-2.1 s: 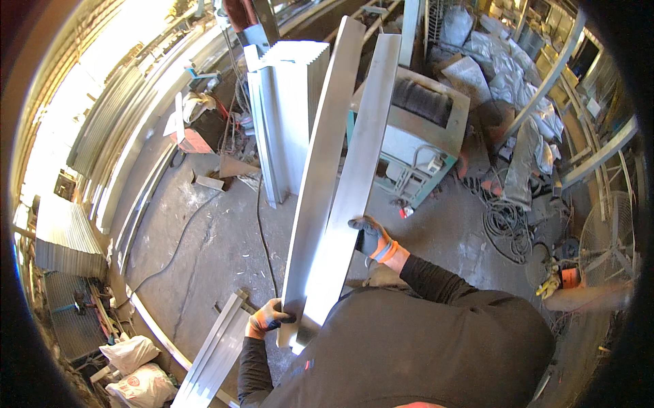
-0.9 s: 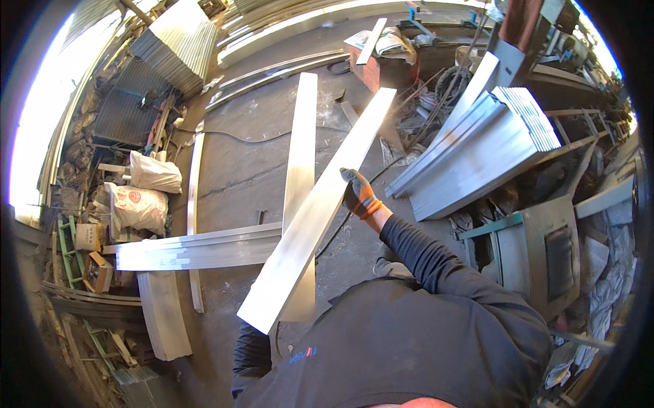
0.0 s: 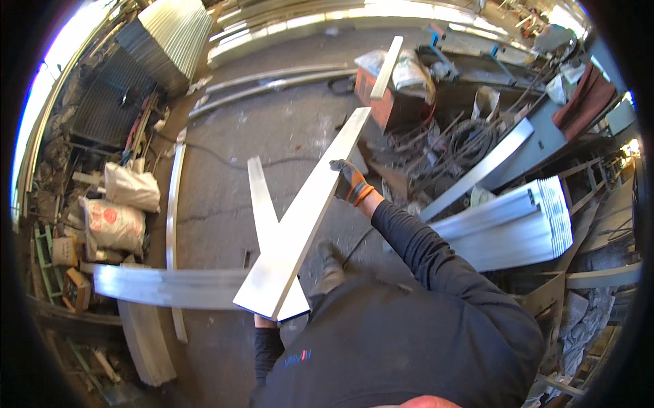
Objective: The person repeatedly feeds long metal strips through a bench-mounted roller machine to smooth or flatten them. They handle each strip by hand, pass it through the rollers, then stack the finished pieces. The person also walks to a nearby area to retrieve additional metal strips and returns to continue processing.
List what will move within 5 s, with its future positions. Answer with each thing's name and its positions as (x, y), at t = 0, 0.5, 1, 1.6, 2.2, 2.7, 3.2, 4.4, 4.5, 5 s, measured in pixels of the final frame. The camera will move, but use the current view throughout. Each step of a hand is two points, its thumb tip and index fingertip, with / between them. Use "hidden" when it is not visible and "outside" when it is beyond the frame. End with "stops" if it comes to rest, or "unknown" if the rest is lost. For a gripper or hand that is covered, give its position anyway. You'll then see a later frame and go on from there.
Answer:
wide flat metal strip: (266, 219) (229, 96) (254, 22) (227, 43) (231, 53) (220, 36) (233, 27) (287, 37) (286, 45) outside
wide flat metal strip: (312, 199) (364, 105) (344, 92) (333, 82) (339, 104) (360, 102) (356, 117) (397, 66) stops
left hand: (273, 282)/(279, 274) (272, 162)/(276, 159) (290, 68)/(291, 67) (263, 66)/(273, 72) (268, 80)/(276, 85) (260, 83)/(265, 78) (257, 85)/(263, 86) (274, 80)/(278, 83) (271, 81)/(278, 84) (336, 124)/(341, 114)
right hand: (333, 159)/(329, 160) (350, 96)/(342, 87) (392, 139)/(381, 120) (337, 100)/(336, 97) (323, 77)/(327, 86) (333, 84)/(339, 86) (339, 126)/(350, 125) (363, 137)/(369, 141) (343, 158)/(350, 162) (406, 140)/(414, 130)

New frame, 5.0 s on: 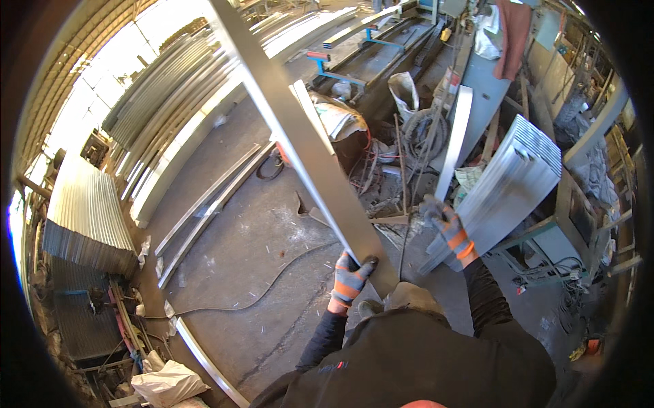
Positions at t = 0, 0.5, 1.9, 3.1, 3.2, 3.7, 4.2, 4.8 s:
wide flat metal strip: (298, 138) (580, 287) (531, 210) (525, 208) stops
bundle of narrow rectangular metal tubes: (485, 194) (485, 194) (485, 194) (490, 192) (491, 194) (505, 217) (525, 246) (528, 260)
left hand: (374, 260)/(368, 246) (464, 312)/(472, 300) (498, 236)/(488, 228) (529, 175)/(527, 163) (530, 176)/(528, 164) (542, 203)/(541, 192) (559, 245)/(565, 221) (603, 243)/(597, 220)
right hand: (432, 218)/(430, 201) (617, 278)/(625, 258) (533, 216)/(532, 215) (535, 236)/(536, 234) (535, 242)/(536, 239) (538, 242)/(538, 235) (531, 252)/(529, 236) (540, 267)/(532, 265)

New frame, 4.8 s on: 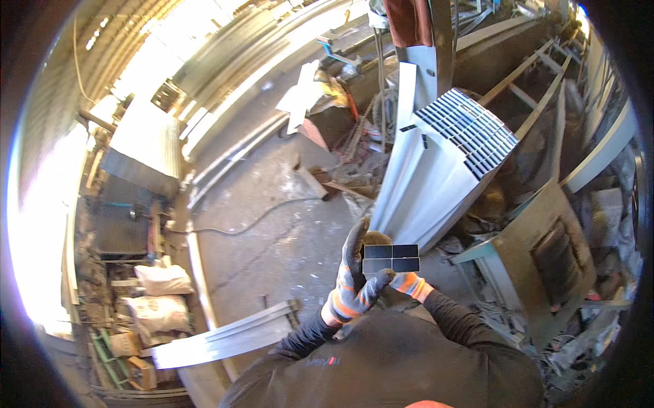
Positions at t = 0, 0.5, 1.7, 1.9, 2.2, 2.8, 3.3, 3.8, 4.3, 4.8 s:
bundle of narrow rectangular metal tubes: (388, 261) (462, 221) (526, 296) (553, 276) (547, 285) (476, 343) (532, 298) (545, 292) (481, 339) (528, 314)
left hand: (392, 279)/(360, 219) (350, 336)/(329, 310) (449, 342)/(443, 348) (510, 315)/(505, 334) (507, 322)/(503, 339) (374, 381)/(373, 391) (456, 358)/(459, 349) (477, 347)/(494, 345) (373, 398)/(368, 392) (442, 389)/(445, 371)
right hand: (381, 272)/(375, 264) (476, 259)/(469, 248) (546, 289)/(560, 283) (579, 249)/(583, 241) (579, 253)/(582, 245) (481, 354)/(498, 345) (553, 293)/(557, 279) (559, 276)/(568, 269) (459, 362)/(477, 351) (540, 306)/(555, 298)

